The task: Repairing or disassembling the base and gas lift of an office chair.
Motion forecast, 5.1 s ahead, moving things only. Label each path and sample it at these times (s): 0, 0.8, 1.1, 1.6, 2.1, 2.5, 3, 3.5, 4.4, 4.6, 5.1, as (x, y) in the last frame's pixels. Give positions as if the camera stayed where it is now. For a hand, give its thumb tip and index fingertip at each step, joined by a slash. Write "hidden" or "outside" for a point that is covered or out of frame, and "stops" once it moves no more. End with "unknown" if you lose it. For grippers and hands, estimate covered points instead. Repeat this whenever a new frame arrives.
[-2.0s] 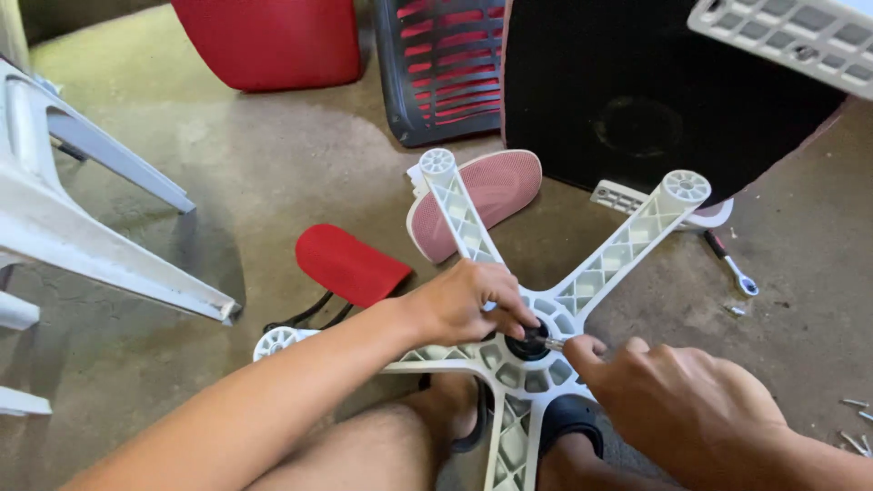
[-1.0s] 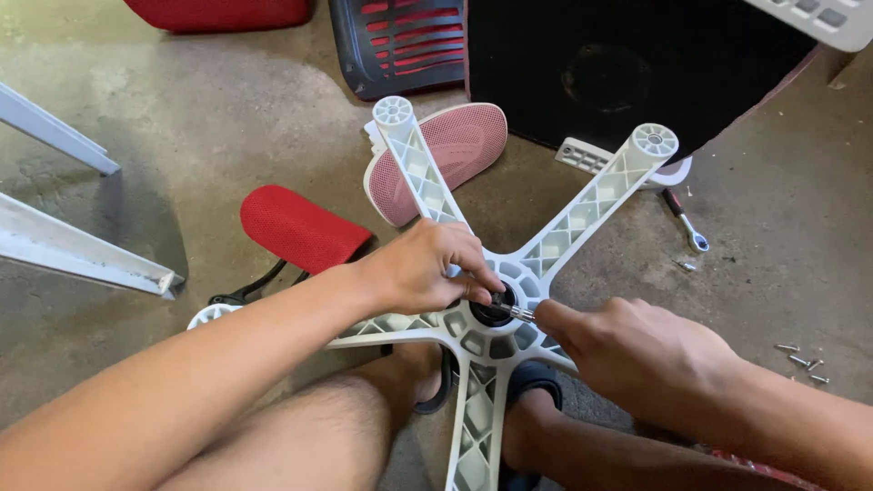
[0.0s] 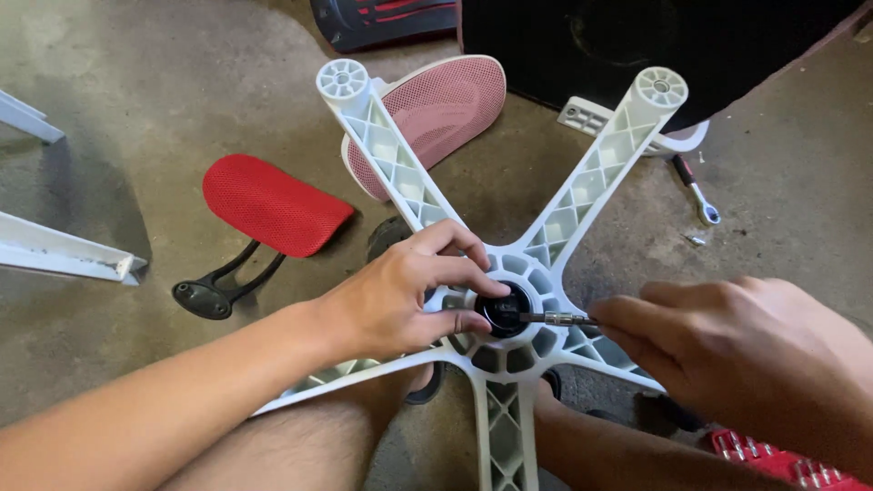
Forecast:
white five-leg chair base: (502, 314) (508, 315) (508, 326) (508, 326) (508, 326) (508, 326) (508, 326) (508, 326) (508, 326) (505, 333) (514, 330)
black-handled screwdriver: (587, 322) (590, 308) (589, 307) (606, 281) (649, 218) (694, 221) (669, 230) (674, 233) (578, 275) (546, 298) (536, 307)
small black retaining clip: (505, 312) (509, 312) (502, 311) (488, 281) (562, 277) (594, 263) (575, 263) (600, 255) (469, 256) (445, 279) hidden
left hand: (482, 337)/(506, 296) (505, 336)/(508, 306) (499, 334)/(500, 306) (469, 279)/(489, 257) (557, 269)/(550, 231) (603, 305)/(612, 206) (589, 309)/(593, 234) (607, 305)/(602, 250) (484, 277)/(487, 254) (447, 294)/(456, 279) (435, 315)/(441, 300)
right hand: (606, 347)/(587, 324) (639, 347)/(630, 316) (637, 352)/(622, 317) (622, 315)/(613, 299) (592, 313)/(587, 265) (619, 295)/(605, 265) (618, 276)/(586, 262) (625, 275)/(595, 260) (556, 327)/(563, 304) (531, 365)/(520, 302) (519, 360)/(511, 293)

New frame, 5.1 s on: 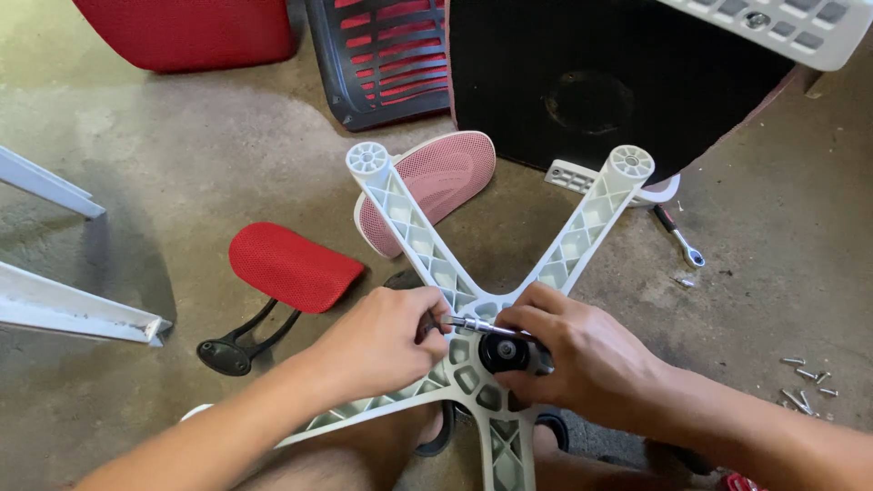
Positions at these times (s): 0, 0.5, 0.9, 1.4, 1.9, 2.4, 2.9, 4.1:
black-handled screwdriver: (518, 336) (575, 333) (576, 343) (572, 332) (566, 285) (606, 272) (592, 285) (581, 358)
small silver washer: (506, 351) (506, 351) (497, 349) (494, 339) (513, 298) (556, 284) (550, 306) hidden
left hand: (434, 345)/(439, 334) (481, 352)/(490, 333) (497, 361)/(491, 340) (493, 361)/(488, 333) (519, 314)/(514, 292) (494, 348)/(495, 338) (482, 349)/(482, 343) (431, 407)/(401, 350)
right hand: (506, 381)/(498, 325) (600, 347)/(590, 334) (618, 368)/(636, 364) (615, 353)/(632, 360) (525, 291)/(533, 329) (564, 274)/(573, 313) (554, 299)/(573, 335) (608, 384)/(622, 387)

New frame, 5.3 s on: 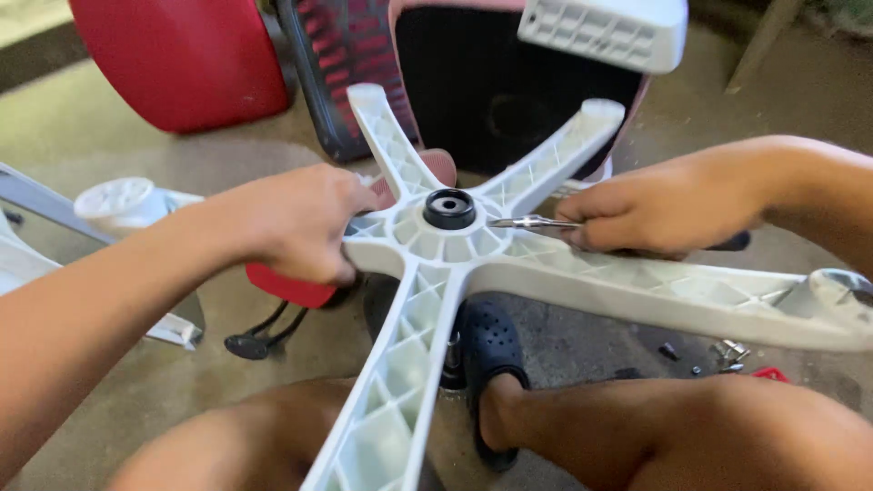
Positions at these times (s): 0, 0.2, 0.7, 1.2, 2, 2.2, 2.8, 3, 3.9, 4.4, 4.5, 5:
white five-leg chair base: (449, 225) (451, 184) (589, 88) (670, 211) (541, 232) (529, 236) (539, 225) (537, 224) (526, 218) (538, 203) (534, 226) (534, 226)
black-handled screwdriver: (566, 225) (628, 224) (865, 88) outside (833, 281) (749, 258) (652, 254) (653, 293) stops
left hand: (345, 284)/(359, 244) (365, 260)/(349, 198) (470, 159)/(463, 104) (579, 246)/(577, 213) (494, 251)/(492, 231) (486, 256)/(482, 233) (499, 240)/(496, 212) (494, 241)/(491, 211) (496, 235)/(497, 194) (482, 192)/(476, 175) (464, 190)/(462, 182) (366, 374)/(378, 374)
right hand: (574, 249)/(559, 243) (606, 222)/(613, 225) (807, 75)/(801, 108) (862, 218)/(872, 229) (782, 298)/(776, 305) (712, 281)/(709, 288) (647, 296)/(649, 288) (659, 270)/(661, 262) (600, 225)/(595, 223) (617, 214)/(625, 216) (617, 209)/(627, 208) (510, 276)/(506, 252)

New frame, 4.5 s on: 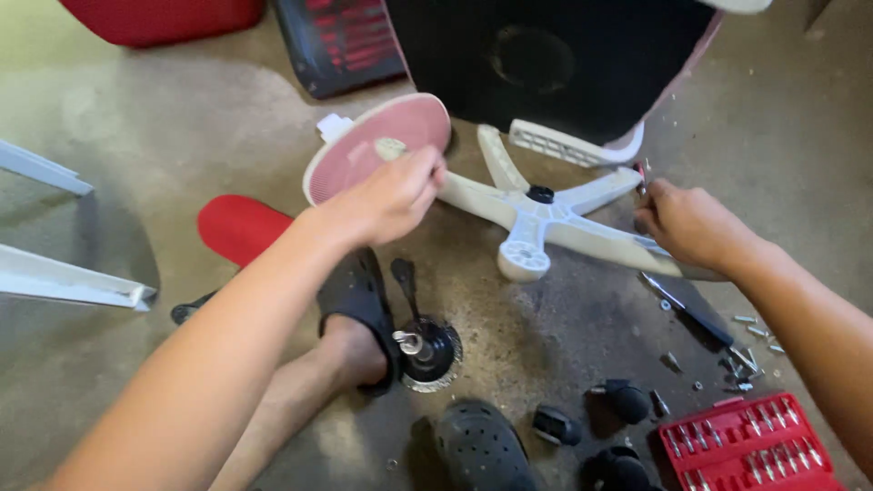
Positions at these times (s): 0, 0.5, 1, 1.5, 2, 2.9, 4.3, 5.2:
thin shiny washer: (393, 468) (393, 468) (393, 468) hidden hidden (402, 352) (400, 355) (400, 360)
black rubber bumper ring: hidden (452, 332) (395, 365) hidden hidden hidden hidden hidden
left hand: (431, 195)/(431, 182) (300, 416)/(315, 418) (368, 439)/(370, 442) (394, 478)/(381, 441) (384, 488)/(374, 473) (385, 345)/(387, 365) (401, 376)/(398, 346) (395, 375)/(388, 347)
right hand: (633, 219)/(647, 217) (462, 351)/(464, 310) (380, 382)/(400, 352) (421, 417)/(417, 410) (420, 440)/(411, 415) (437, 379)/(457, 367) (404, 386)/(395, 349) (426, 366)/(405, 320)

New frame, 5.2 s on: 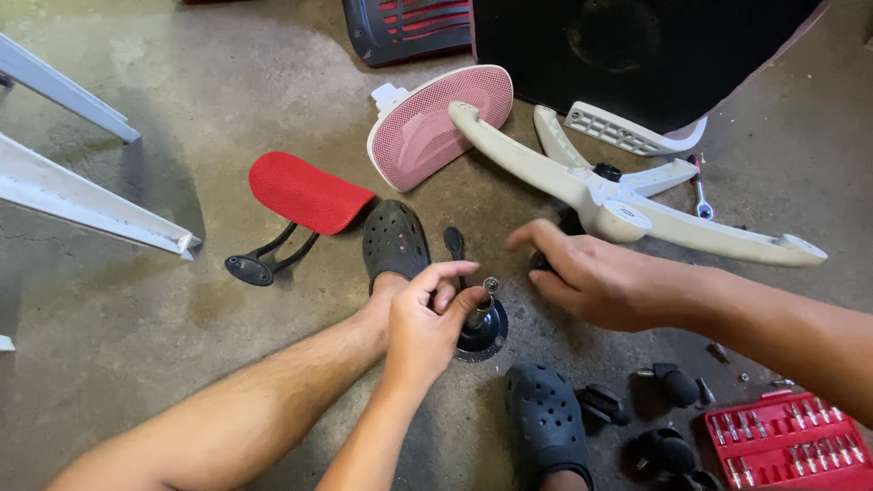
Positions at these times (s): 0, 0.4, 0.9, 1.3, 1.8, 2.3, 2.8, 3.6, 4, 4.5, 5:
dark bearing washer: hidden (510, 270) (496, 276) (491, 278) (493, 281) (493, 281) (493, 281) (493, 281) (493, 281) hidden hidden
dark ball-bearing ring: hidden hidden hidden hidden hidden (537, 272) (528, 282) (511, 281) (512, 273) (494, 278) (494, 276)
left hand: (485, 297)/(480, 271) (493, 291)/(485, 269) (487, 298)/(476, 272) (483, 302)/(476, 273) (484, 308)/(473, 277) (489, 304)/(474, 279) (504, 302)/(489, 282) (499, 289)/(508, 294) (461, 279)/(466, 278) (486, 301)/(478, 287) (488, 301)/(478, 286)
right hand: (530, 281)/(510, 240) (509, 284)/(503, 254) (495, 297)/(492, 266) (495, 299)/(492, 274) (499, 300)/(496, 270) (538, 284)/(518, 270) (526, 297)/(522, 257) (529, 296)/(508, 263) (525, 288)/(503, 258) (508, 294)/(494, 267) (504, 292)/(490, 263)

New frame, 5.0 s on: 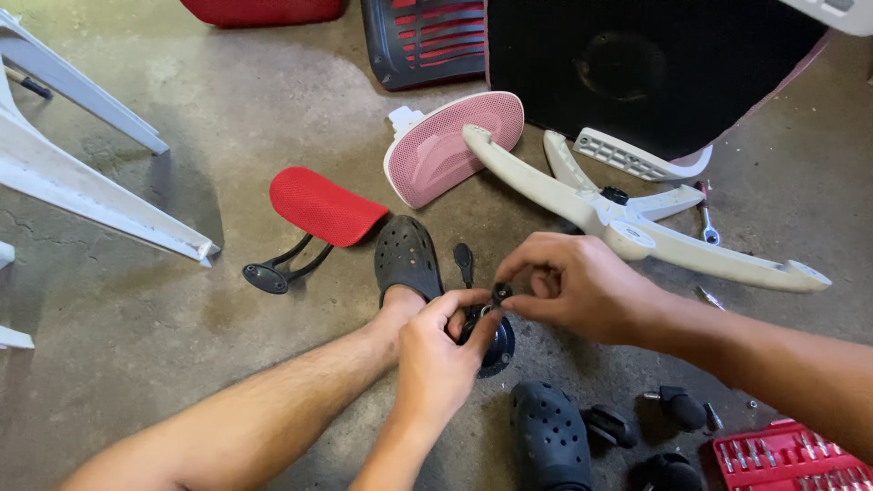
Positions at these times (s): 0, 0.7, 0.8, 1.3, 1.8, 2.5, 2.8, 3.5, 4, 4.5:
black rubber bumper ring: hidden hidden hidden hidden hidden hidden hidden (513, 274) (506, 298) (504, 293)
left hand: (496, 317)/(486, 301) (497, 317)/(483, 300) (497, 318)/(484, 300) (500, 321)/(486, 304) (489, 296)/(487, 293) (488, 297)/(492, 287) (451, 284)/(466, 280) (467, 296)/(478, 290) (497, 309)/(492, 295) (491, 303)/(489, 295)
right hand: (512, 308)/(498, 279) (519, 312)/(496, 286) (512, 314)/(491, 288) (507, 320)/(498, 292) (497, 320)/(505, 296) (511, 312)/(496, 281) (511, 312)/(504, 287) (525, 290)/(508, 264) (515, 316)/(492, 286) (509, 316)/(506, 289)

